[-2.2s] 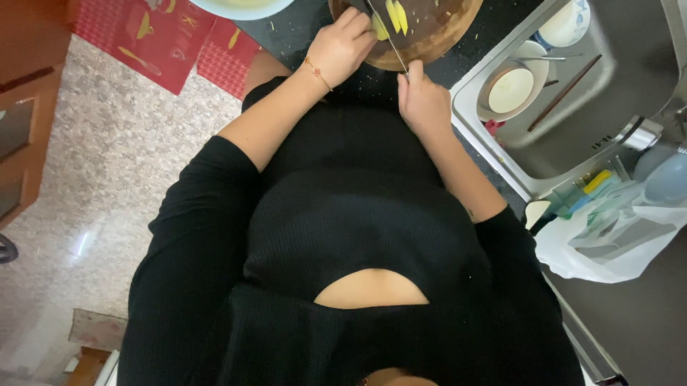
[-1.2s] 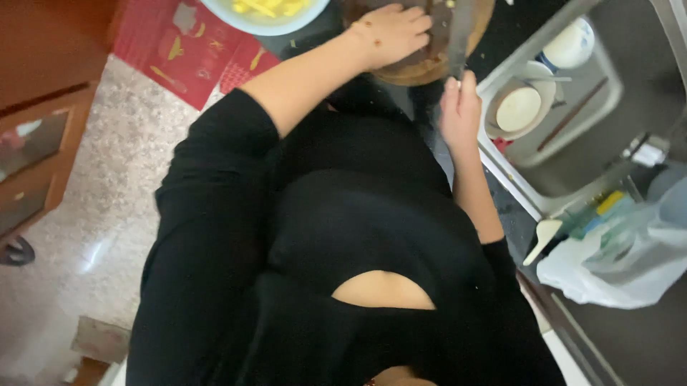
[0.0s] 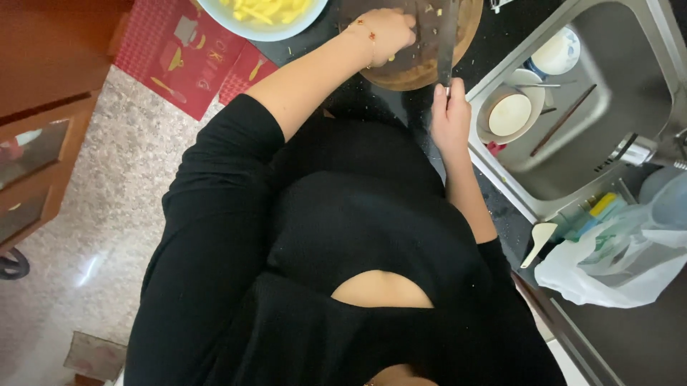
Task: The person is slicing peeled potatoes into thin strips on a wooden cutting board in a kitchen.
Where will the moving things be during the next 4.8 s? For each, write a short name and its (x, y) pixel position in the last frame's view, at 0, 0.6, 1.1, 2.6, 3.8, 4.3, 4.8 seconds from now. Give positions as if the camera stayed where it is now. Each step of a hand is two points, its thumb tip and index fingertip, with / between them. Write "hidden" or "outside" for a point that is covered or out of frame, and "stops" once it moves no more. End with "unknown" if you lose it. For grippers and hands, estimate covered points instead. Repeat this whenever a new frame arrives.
kitchen knife: (445, 56) (448, 54) (448, 54) (446, 52) (441, 60) (469, 57) (475, 60)
left hand: (379, 50)/(400, 47) (383, 53)/(412, 50) (389, 41)/(397, 43) (371, 70)/(399, 30) (391, 45)/(400, 26) unknown
right hand: (440, 86)/(443, 96) (442, 86)/(443, 96) (442, 85)/(444, 96) (439, 84)/(442, 91) (434, 84)/(440, 92) (455, 86)/(457, 93) (460, 89)/(458, 94)

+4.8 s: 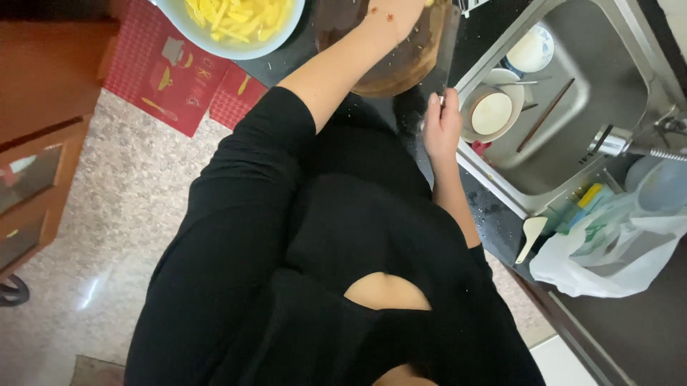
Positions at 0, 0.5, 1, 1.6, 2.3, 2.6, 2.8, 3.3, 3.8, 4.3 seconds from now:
kitchen knife: (448, 66) (386, 70) (373, 65) (371, 68) (371, 72) (367, 75) (364, 69) (369, 78) (372, 80) (366, 76)
small peeled potato piece: (428, 3) (358, 55) (363, 59) (359, 58) (362, 60) (361, 61) (358, 58) stops
left hand: (401, 23)/(414, 11) (353, 48)/(357, 24) (359, 56)/(356, 60) (359, 57)/(355, 60) (355, 62)/(356, 64) (360, 62)/(358, 65) (356, 61)/(354, 64) (353, 58)/(350, 61) (350, 57)/(346, 62) (350, 56)/(343, 65)
right hand: (435, 95)/(435, 99) (392, 100)/(400, 98) (379, 96)/(387, 92) (381, 100)/(390, 97) (378, 103)/(389, 99) (373, 100)/(382, 97) (372, 97)/(382, 97) (377, 103)/(387, 101) (380, 105)/(390, 102) (374, 98)/(384, 94)

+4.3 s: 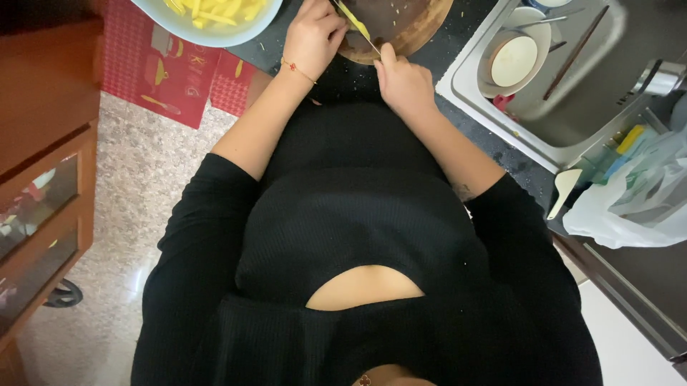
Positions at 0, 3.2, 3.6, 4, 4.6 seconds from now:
kitchen knife: (366, 38) (475, 27) (393, 21) (385, 25) (384, 21)
large peeled potato: hidden outside (361, 9) outside outside
left hand: (345, 17)/(339, 30) outside (359, 15)/outside (365, 11)/outside (369, 16)/outside
right hand: (378, 62)/(389, 56) (463, 62)/(466, 51) (408, 59)/(416, 58) (394, 58)/(410, 62) (395, 56)/(409, 63)

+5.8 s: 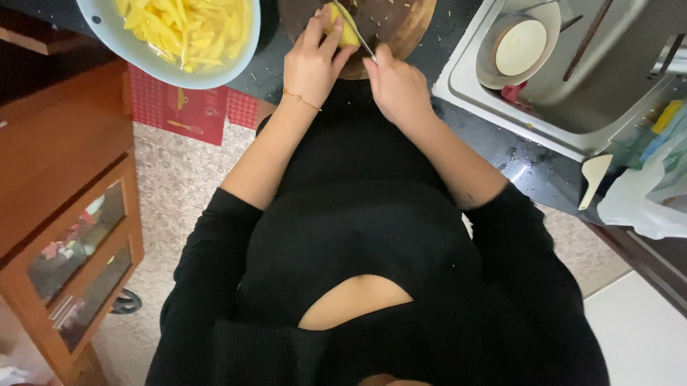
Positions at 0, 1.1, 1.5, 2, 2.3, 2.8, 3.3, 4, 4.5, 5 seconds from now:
kitchen knife: (360, 36) (372, 53) (359, 39) (361, 48) (356, 49) (366, 58) (377, 42) (369, 67) (352, 60) (357, 44)
large peeled potato: (342, 27) (342, 29) (342, 32) (346, 34) (342, 36) (350, 47) (334, 51) (349, 56) (337, 47) (326, 39)
peeled potato slice: hidden hidden hidden hidden hidden (351, 28) (369, 31) (353, 15) stops
left hand: (353, 43)/(339, 20) (352, 44)/(338, 31) (352, 43)/(337, 30) (350, 45)/(336, 34) (350, 47)/(335, 37) (353, 57)/(343, 45) (351, 52)/(337, 23) (355, 67)/(345, 45) unknown
right hand: (367, 62)/(382, 66) (382, 79)/(397, 84) (367, 59)/(380, 60) (370, 71)/(383, 68) (363, 68)/(378, 65) (371, 75)/(387, 72) (381, 63)/(396, 68) (376, 79)/(396, 73) (371, 77)/(388, 74) (372, 70)/(387, 67)

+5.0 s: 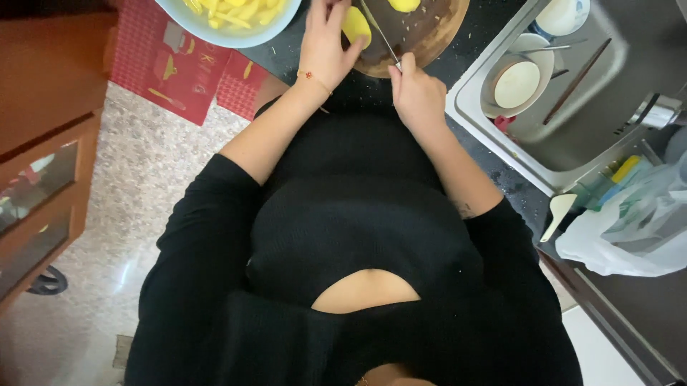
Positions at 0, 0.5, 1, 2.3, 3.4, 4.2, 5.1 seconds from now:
left hand: (364, 34)/outside (365, 47)/(352, 14) (368, 44)/(350, 13) (363, 44)/(349, 16) (362, 43)/(348, 18) stops
right hand: (393, 68)/(406, 68) (389, 72)/(404, 65) (391, 69)/(405, 64) (382, 66)/(396, 63) stops

